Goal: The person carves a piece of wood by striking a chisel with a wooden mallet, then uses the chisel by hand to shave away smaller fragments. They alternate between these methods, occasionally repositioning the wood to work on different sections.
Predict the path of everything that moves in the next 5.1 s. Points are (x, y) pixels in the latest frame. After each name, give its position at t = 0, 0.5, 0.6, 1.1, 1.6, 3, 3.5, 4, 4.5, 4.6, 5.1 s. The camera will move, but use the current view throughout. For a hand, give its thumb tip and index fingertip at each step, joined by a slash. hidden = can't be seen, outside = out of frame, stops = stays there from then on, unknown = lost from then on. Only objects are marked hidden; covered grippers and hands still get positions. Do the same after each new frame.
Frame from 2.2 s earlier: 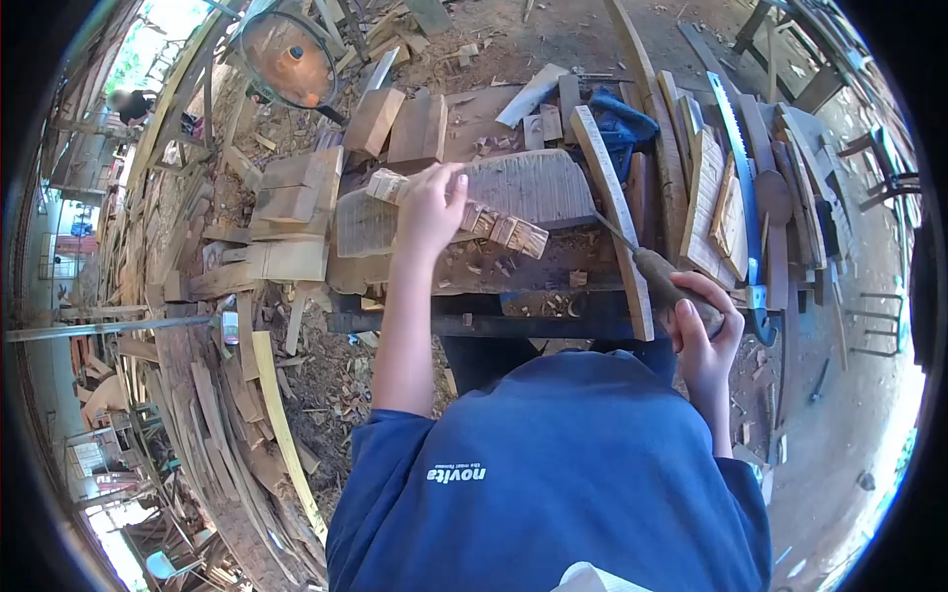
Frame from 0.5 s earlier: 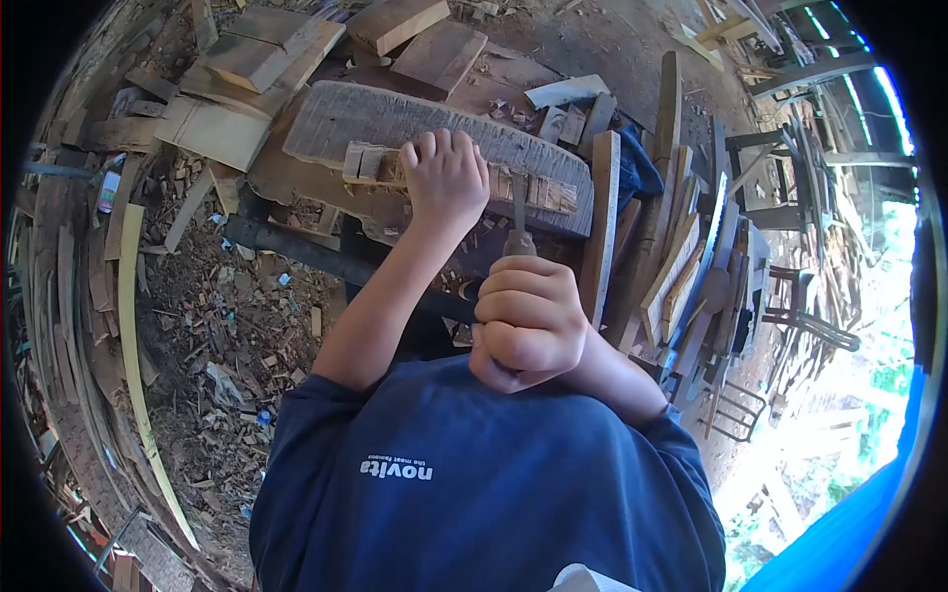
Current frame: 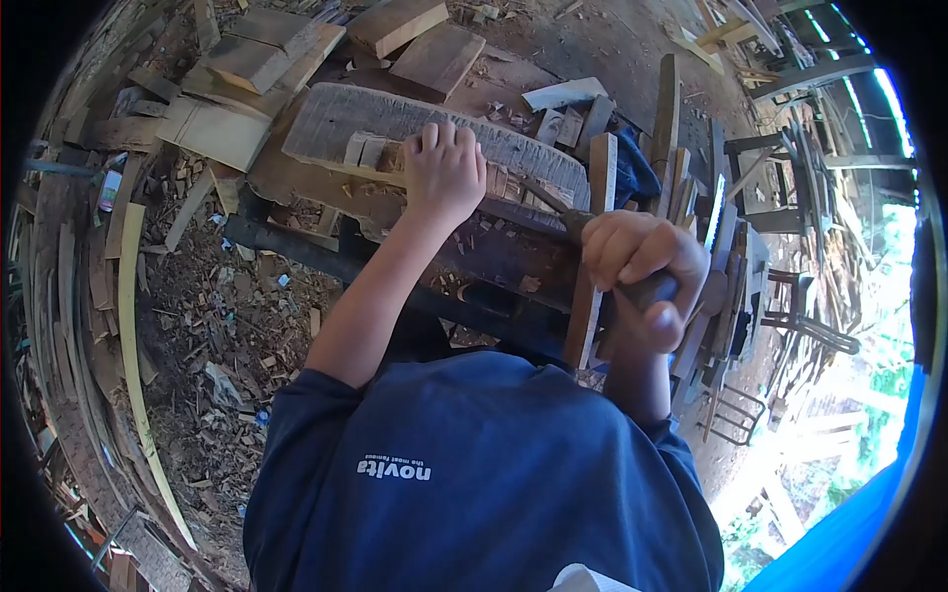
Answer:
wooden-handled chisel: (578, 225) (596, 183) (588, 181) (614, 187) (634, 197) (642, 206) (624, 199) (608, 187) (603, 186) (601, 185) (586, 179)
right hand: (642, 305)/(633, 279) (705, 192)/(678, 204) (693, 196)/(664, 207) (700, 154)/(693, 122) (728, 197)/(736, 189) (743, 215)/(755, 210) (725, 195)/(739, 189) (711, 180)/(729, 174) (713, 183)/(729, 173) (710, 180)/(727, 170) (688, 167)/(707, 156)

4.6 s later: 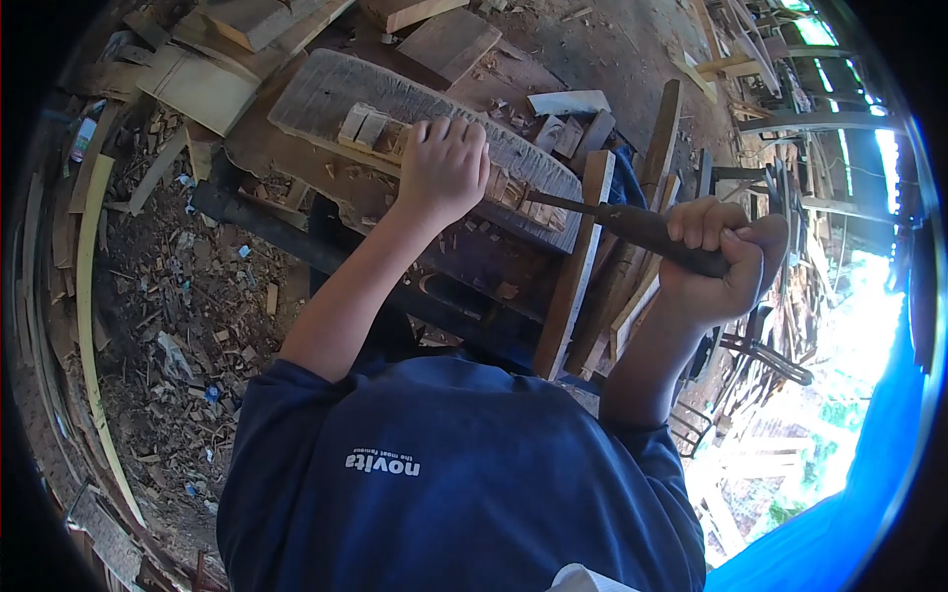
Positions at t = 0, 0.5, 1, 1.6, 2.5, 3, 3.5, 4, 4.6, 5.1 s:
wooden-handled chisel: (624, 222) (613, 215) (625, 235) (611, 239) (608, 236) (618, 246) (633, 271) (651, 302) (662, 322) (664, 317)
left hand: (483, 145)/(472, 142) (482, 146)/(472, 144) (486, 152)/(479, 150) (486, 149)/(478, 145) (488, 148)/(480, 146) (485, 149)/(476, 148) (517, 190)/(514, 179) (517, 185)/(518, 187) (518, 157)/(513, 158) (500, 155)/(510, 131)
right hand: (731, 241)/(748, 234) (716, 227)/(736, 220) (727, 270)/(731, 265) (700, 274)/(697, 274) (693, 267)/(695, 266) (707, 284)/(709, 287) (710, 320)/(717, 319) (697, 340)/(712, 344) (692, 347)/(705, 354) (703, 344)/(716, 350)

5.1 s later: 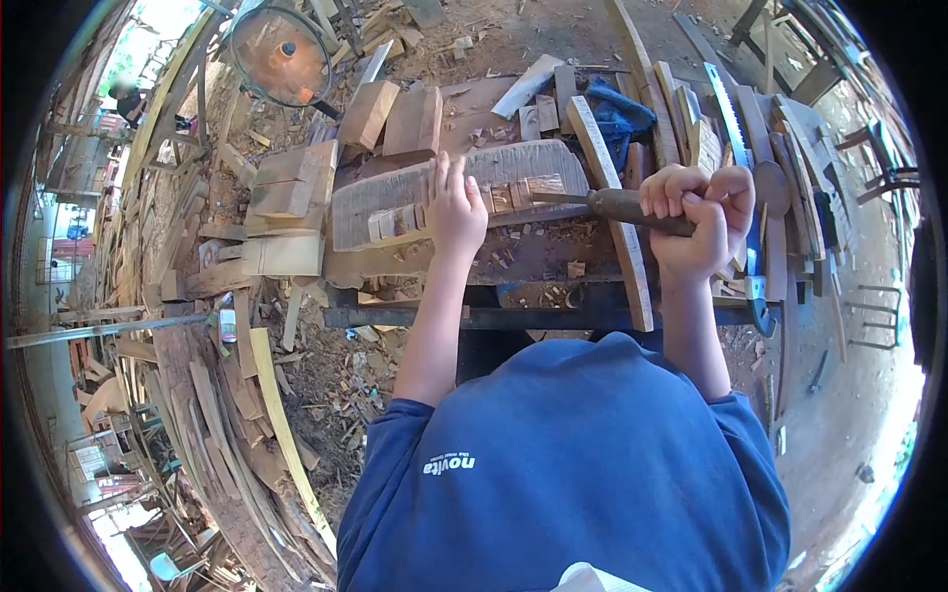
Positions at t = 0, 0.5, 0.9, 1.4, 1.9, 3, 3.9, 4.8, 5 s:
wooden-handled chisel: (613, 204) (534, 186) (477, 182) (458, 175) (469, 159) (490, 160) (596, 160) (647, 192) (636, 189)
left hand: (465, 178)/(460, 157) (467, 177)/(464, 157) (468, 163)/(464, 145) (470, 166)/(468, 149) (470, 166)/(470, 151) (473, 166)/(471, 154) (470, 165)/(465, 147) (480, 201)/(460, 178) (484, 201)/(462, 174)
right hand: (691, 199)/(713, 193) (599, 154)/(618, 144) (502, 147)/(500, 147) (479, 135)/(477, 136) (490, 103)/(484, 105) (518, 100)/(510, 99) (679, 118)/(693, 110) (740, 188)/(753, 190) (734, 183)/(751, 180)

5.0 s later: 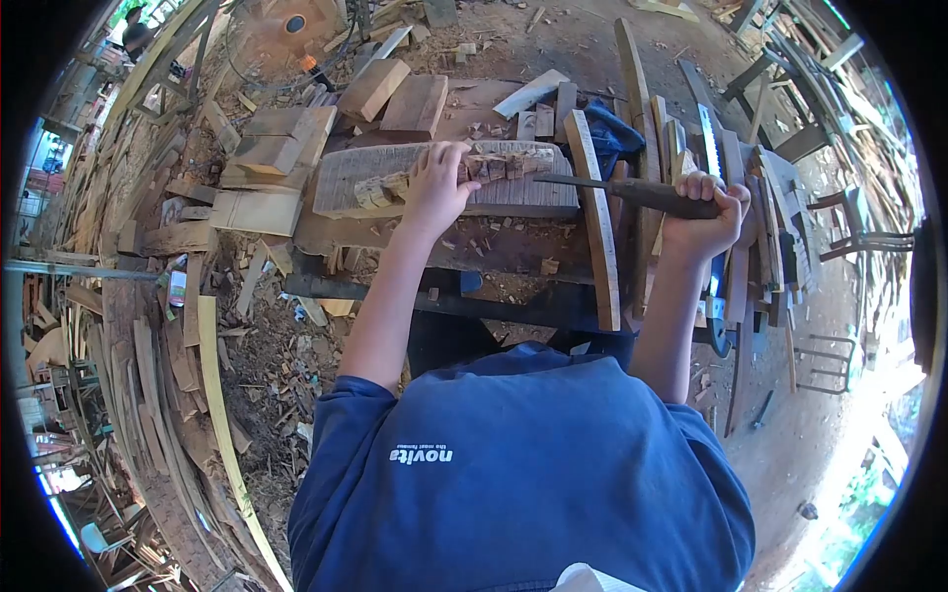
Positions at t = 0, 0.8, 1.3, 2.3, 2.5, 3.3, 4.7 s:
wooden-handled chisel: (628, 189) (486, 106) (472, 101) (498, 98) (490, 83) (490, 81) (484, 95)
long wooden plank mallet: (597, 216) (597, 216) (597, 216) (602, 207) (601, 207) outside (817, 32)
left hand: (478, 184)/(464, 153) (524, 115)/(516, 113) (509, 91)/(496, 97) (533, 88)/(521, 90) (521, 72)/(508, 78) (515, 74)/(506, 72) (506, 87)/(497, 84)
right hand: (716, 196)/(730, 196) (560, 115)/(570, 71) (627, 252)/(629, 241) (600, 280)/(611, 261) (603, 275)/(616, 255) (658, 29)/outside unknown

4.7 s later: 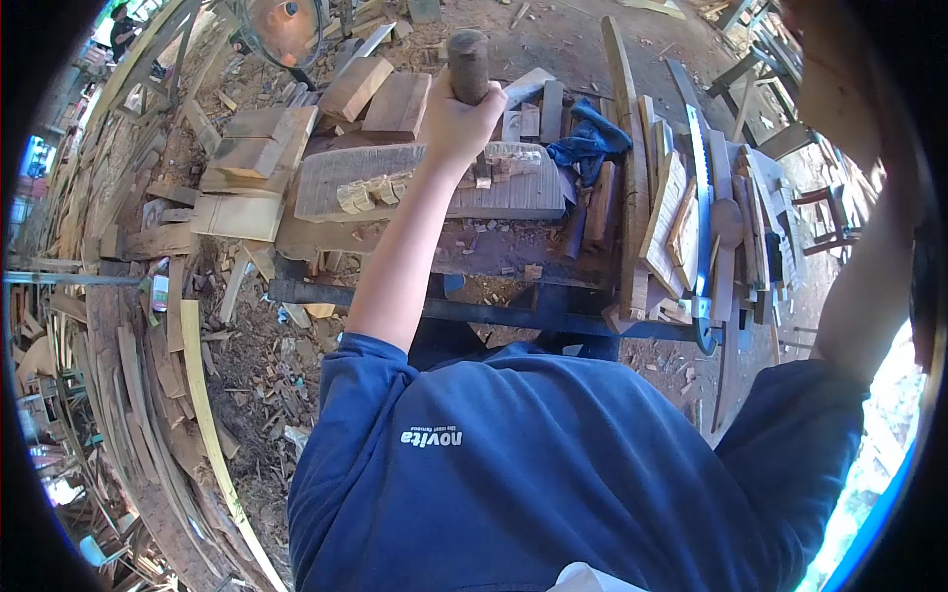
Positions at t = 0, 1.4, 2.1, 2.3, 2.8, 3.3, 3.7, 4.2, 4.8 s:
wooden-handled chisel: (472, 98) (471, 82) (478, 82) (475, 79) (472, 79) (472, 83) (471, 80) (427, 125) (390, 145)
long wooden plank mallet: (832, 59) (748, 88) (747, 8) outside outside (481, 14) outside (544, 90) (534, 129)
left hand: (495, 89)/(486, 86) (498, 72)/(488, 71) (504, 77)/(492, 76) (506, 73)/(494, 73) (499, 73)/(487, 72) (496, 75)/(486, 72) (496, 74)/(484, 71) (460, 111)/(439, 105) (405, 121)/(374, 117)

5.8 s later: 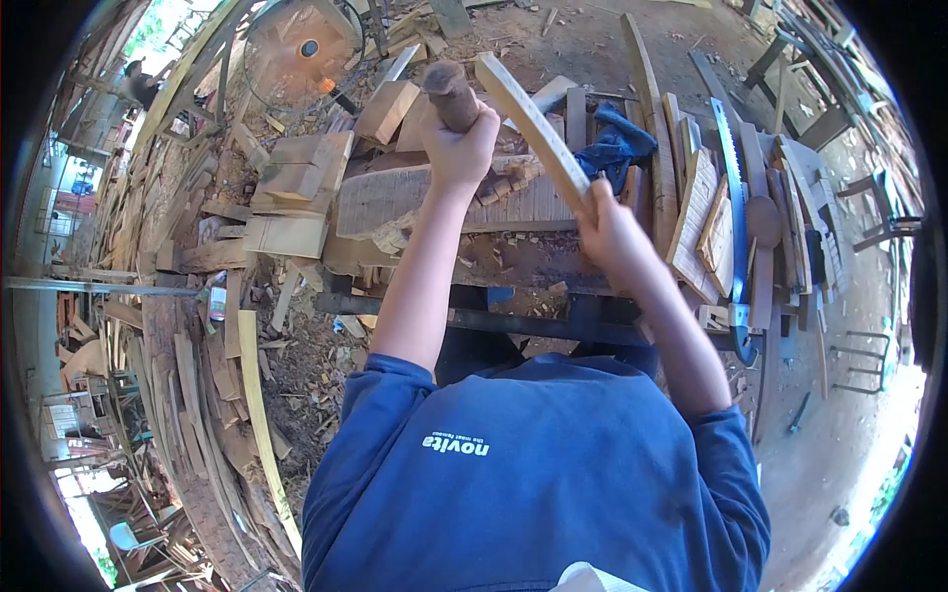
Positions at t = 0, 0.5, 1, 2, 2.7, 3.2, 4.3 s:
wooden-handled chisel: (462, 121) (459, 114) (462, 115) (468, 118) (473, 131) (483, 130) (482, 128)
long wooden plank mallet: (544, 141) (438, 42) (424, 51) outside (486, 60) (483, 79) (518, 84)
left hand: (481, 109)/(471, 103) (482, 104)/(477, 111) (484, 104)/(481, 115) (490, 104)/(481, 105) (500, 115)/(488, 114) (503, 116)/(496, 113) (497, 113)/(492, 120)
right hand: (582, 213)/(593, 195) (552, 31)/outside (521, 63)/(560, 59) (514, 70)/(531, 27) (555, 94)/(548, 41) (547, 127)/(541, 83) (589, 150)/(594, 107)

